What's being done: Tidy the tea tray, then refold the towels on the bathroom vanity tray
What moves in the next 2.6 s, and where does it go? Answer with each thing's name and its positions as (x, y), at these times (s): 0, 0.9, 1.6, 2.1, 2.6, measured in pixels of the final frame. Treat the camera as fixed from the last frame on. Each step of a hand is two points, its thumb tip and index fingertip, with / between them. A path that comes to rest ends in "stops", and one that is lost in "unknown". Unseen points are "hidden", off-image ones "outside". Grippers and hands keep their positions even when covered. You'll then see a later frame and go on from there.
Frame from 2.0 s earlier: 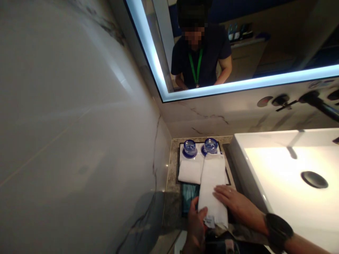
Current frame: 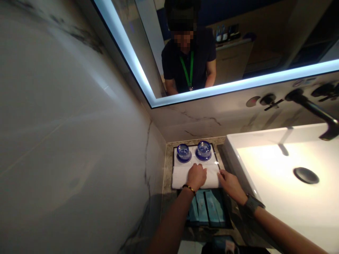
blue-bottomed glass tumbler: (183, 152) (185, 153) (174, 155) (169, 116) (172, 56)
blue-bottomed glass tumbler: (204, 150) (202, 151) (219, 147) (275, 85) hidden
left hand: (206, 169)/(202, 169) (188, 152)/(183, 147) (176, 158)/(171, 155) (159, 126)/(166, 124) (143, 66)/(166, 62)
right hand: (218, 172)/(216, 174) (207, 147)/(199, 144) (222, 154)/(224, 149) (310, 94)/(263, 98) unknown

